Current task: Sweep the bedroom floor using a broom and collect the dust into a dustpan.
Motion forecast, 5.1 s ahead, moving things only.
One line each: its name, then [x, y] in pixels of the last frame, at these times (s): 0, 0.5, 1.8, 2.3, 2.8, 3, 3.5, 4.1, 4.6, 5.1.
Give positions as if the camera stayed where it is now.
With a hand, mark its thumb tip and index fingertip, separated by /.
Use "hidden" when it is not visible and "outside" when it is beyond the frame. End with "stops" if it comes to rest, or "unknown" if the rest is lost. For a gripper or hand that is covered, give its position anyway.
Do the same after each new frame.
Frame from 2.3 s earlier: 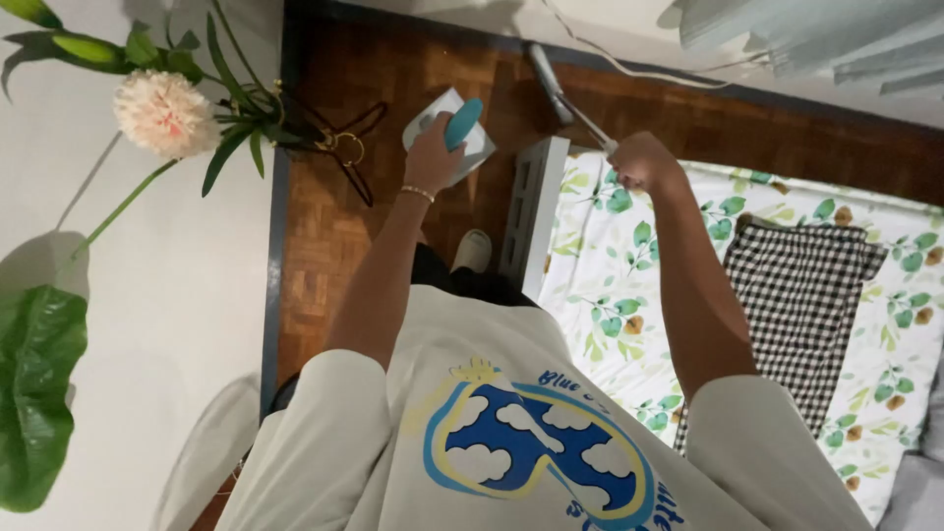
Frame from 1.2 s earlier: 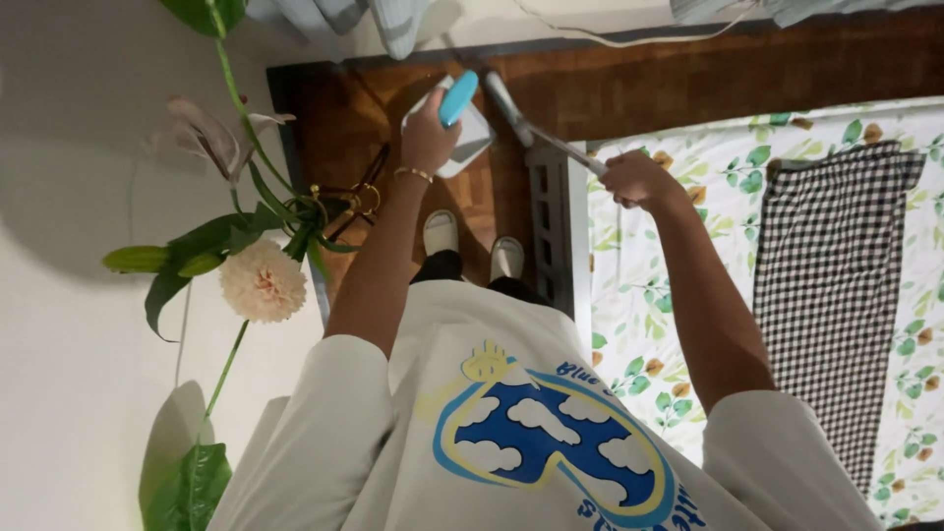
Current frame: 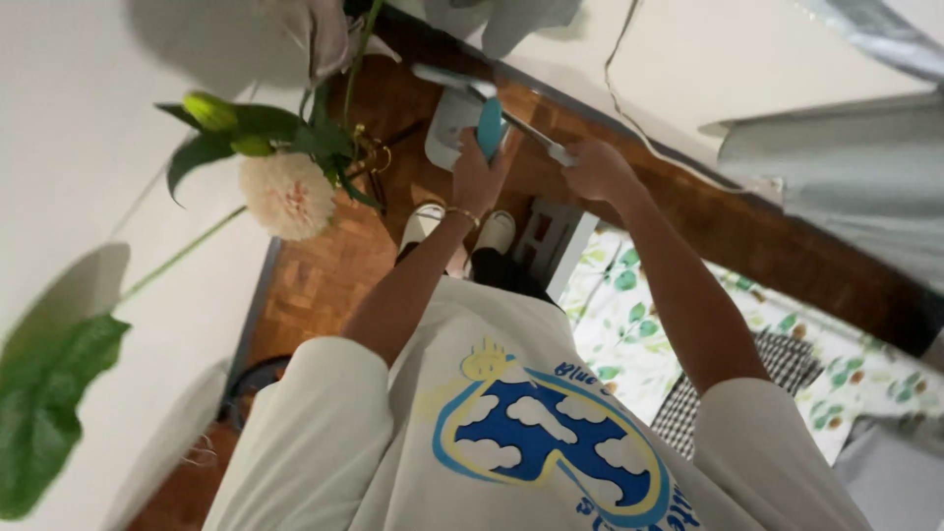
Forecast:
grey dustpan with blue handle: [481, 128] [470, 159] [501, 161] [500, 172] [548, 170] [587, 171] [644, 188] [687, 177] [732, 193] [751, 202]
broom with metal handle: [510, 118] [435, 97] [568, 139] [525, 198] [603, 207] [649, 222] [682, 238] [647, 233] [733, 244] [705, 258]
left hand: [501, 148]/[479, 133] [504, 181]/[470, 169] [516, 183]/[493, 170] [521, 188]/[490, 170] [561, 196]/[557, 160] [587, 195]/[598, 165] [639, 206]/[644, 174] [681, 193]/[691, 167] [722, 205]/[737, 179] [743, 214]/[751, 192]
right hand: [565, 174]/[570, 154] [489, 141]/[495, 152] [605, 212]/[606, 198] [546, 274]/[550, 260] [638, 283]/[637, 279] [672, 298]/[670, 293] [663, 305]/[669, 297] [638, 289]/[636, 290] [732, 315]/[725, 311] [662, 286]/[658, 291]

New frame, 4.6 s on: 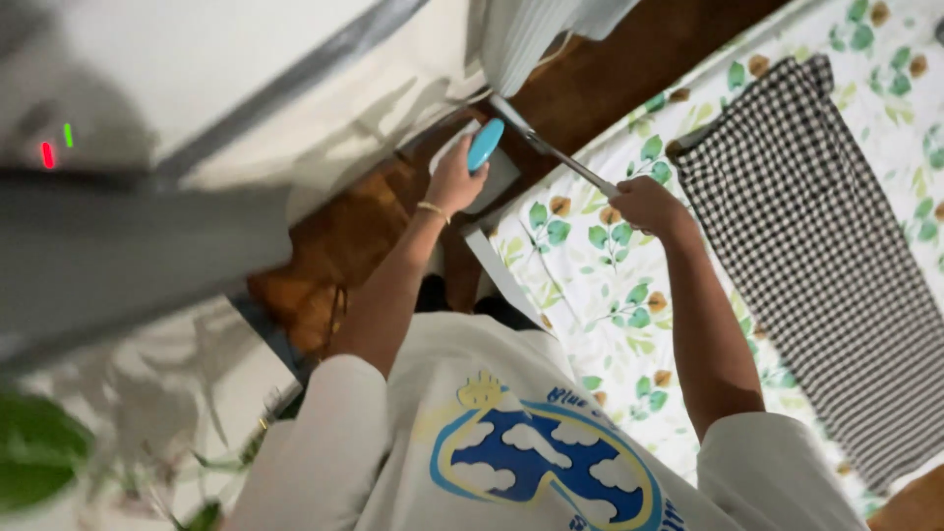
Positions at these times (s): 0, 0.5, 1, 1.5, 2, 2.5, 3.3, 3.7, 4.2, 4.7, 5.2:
grey dustpan with blue handle: [482, 150] [503, 136] [518, 121] [542, 96] [540, 76] [556, 80] [597, 40] [621, 12] outside outside outside
broom with metal handle: [553, 150] [563, 167] [566, 178] [626, 110] [536, 155] [586, 141] [602, 110] [588, 118] [680, 55] [609, 95] [631, 83]
left hand: [487, 168]/[473, 137] [507, 153]/[497, 127] [523, 137]/[511, 106] [543, 114]/[532, 85] [539, 95]/[532, 67] [553, 97]/[546, 68] [593, 60]/[586, 32] [621, 31]/[620, 3] [644, 15]/outside [637, 14]/outside outside
right hand: [617, 200]/[615, 194] [555, 230]/[564, 229] [609, 237]/[610, 240] [628, 178]/[632, 182] [527, 221]/[533, 212] [600, 200]/[603, 195] [557, 182]/[569, 172] [565, 181]/[575, 173] [642, 130]/[650, 130] [573, 149]/[580, 147] [611, 150]/[612, 149]

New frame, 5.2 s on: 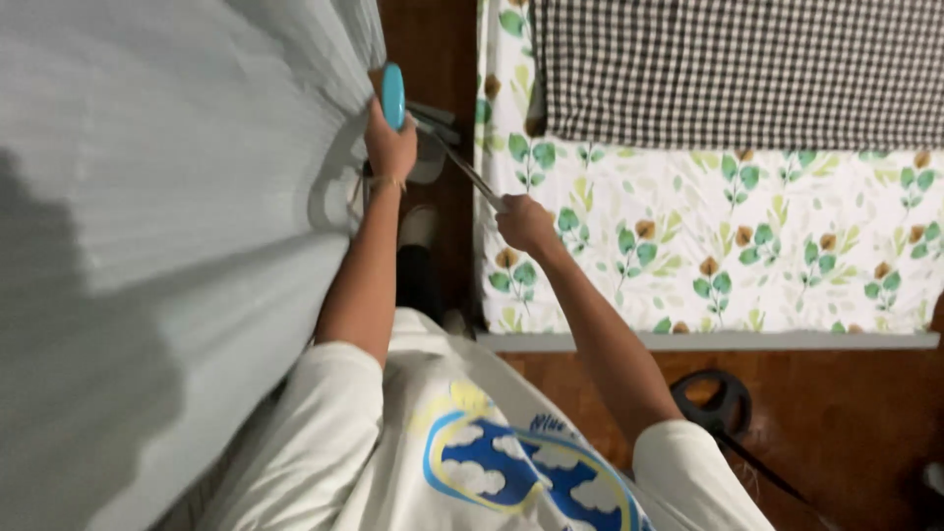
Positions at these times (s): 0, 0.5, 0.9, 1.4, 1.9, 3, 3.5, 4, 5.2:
grey dustpan with blue handle: [395, 108] [408, 64] [410, 54] [409, 34] outside outside outside outside outside
broom with metal handle: [460, 162] [472, 35] [464, 79] [473, 95] outside outside outside outside outside
left hand: [408, 120]/[382, 100] [417, 79]/[389, 57] [419, 70]/[392, 48] [422, 44]/[398, 23] outside outside outside outside outside
right hand: [503, 221]/[502, 214] [497, 128]/[503, 114] [477, 159]/[480, 154] [511, 159]/[511, 157] [512, 48]/[517, 51] [488, 38]/[497, 47] [470, 22]/[474, 18] [469, 34]/[474, 28] outside

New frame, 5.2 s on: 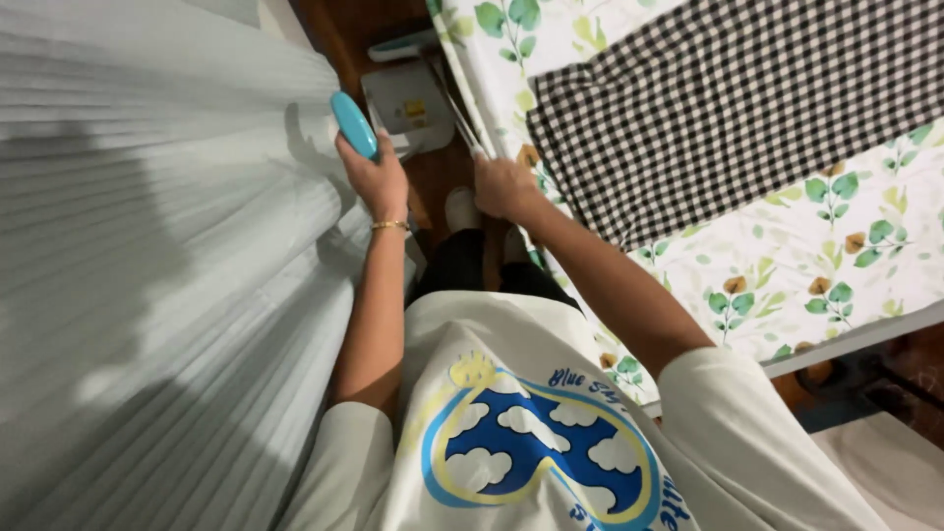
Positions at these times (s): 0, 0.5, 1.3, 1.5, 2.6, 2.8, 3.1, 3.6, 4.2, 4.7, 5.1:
grey dustpan with blue handle: [383, 118] [377, 127] [319, 53] [305, 28] outside outside outside outside outside outside outside
broom with metal handle: [450, 100] [454, 155] outside outside outside outside outside outside outside outside outside
left hand: [385, 132]/[345, 128] [381, 127]/[342, 124] [319, 66]/[280, 55] [307, 37]/[269, 29] outside outside outside outside outside outside outside
right hand: [483, 182]/[485, 166] [498, 242]/[493, 213] [461, 86]/[458, 60] [452, 54]/[450, 39] [459, 15]/outside outside outside outside outside outside [416, 26]/[413, 8]

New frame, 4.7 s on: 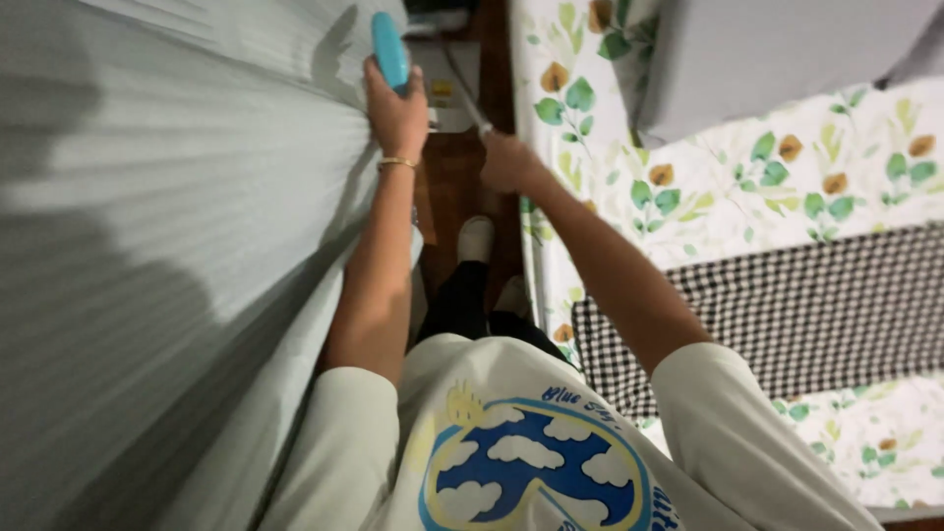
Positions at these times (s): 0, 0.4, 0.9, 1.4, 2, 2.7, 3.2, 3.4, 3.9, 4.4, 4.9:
grey dustpan with blue handle: [407, 66] [423, 150] [455, 259] [460, 318] [456, 363] [470, 421] [466, 424] [464, 440] [487, 496] [486, 503] [486, 506]
broom with metal handle: [460, 83] [479, 171] [513, 246] [507, 270] [495, 338] [517, 375] [513, 377] [511, 423] [526, 403] [522, 431] [523, 481]
left hand: [415, 73]/[384, 55] [423, 150]/[401, 138] [461, 262]/[428, 247] [465, 323]/[436, 307] [469, 366]/[439, 352] [472, 430]/[445, 420] [471, 430]/[444, 420] [474, 444]/[454, 436] [491, 506]/[465, 494] [494, 511]/[471, 501] [494, 508]/[471, 500]
right hand: [492, 162]/[494, 146] [514, 249]/[515, 232] [549, 299]/[547, 279] [531, 331]/[533, 317] [525, 407]/[526, 377] [547, 412]/[545, 399] [536, 439]/[538, 427] [540, 480]/[534, 450] [551, 446]/[552, 424] [547, 475]/[545, 462] [549, 527]/[548, 509]

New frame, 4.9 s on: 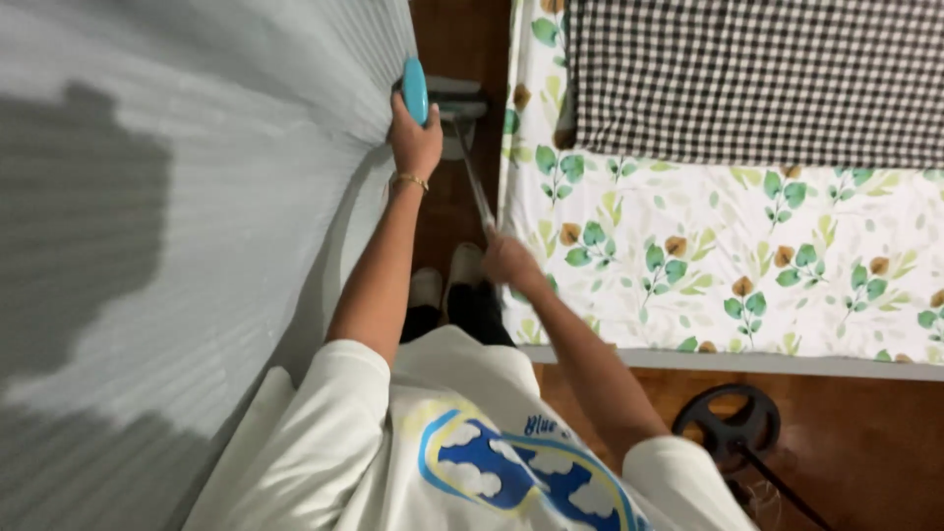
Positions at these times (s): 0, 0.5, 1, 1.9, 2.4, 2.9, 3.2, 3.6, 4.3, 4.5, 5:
grey dustpan with blue handle: [422, 100] [429, 155] [433, 185] [417, 281] [425, 363] [427, 401] [436, 421] [457, 458] [509, 525] outside [552, 519]
broom with metal handle: [470, 170] [489, 117] [475, 205] [469, 264] [477, 320] [469, 257] [459, 291] [472, 402] [527, 500] [509, 490] [538, 465]
left hand: [433, 103]/[403, 80] [440, 163]/[415, 145] [442, 191]/[414, 173] [434, 292]/[404, 276] [429, 370]/[401, 361] [432, 404]/[407, 397] [445, 424]/[417, 427] [470, 465]/[440, 470] [521, 520]/outside outside [568, 513]/[548, 525]
right hand: [492, 244]/[494, 227] [512, 202]/[513, 185] [488, 273]/[493, 250] [517, 310]/[518, 305] [535, 349]/[527, 340] [552, 285]/[545, 278] [525, 307]/[530, 303] [529, 411]/[520, 401] [571, 482]/[566, 473] [555, 467]/[544, 450] [598, 435]/[598, 427]

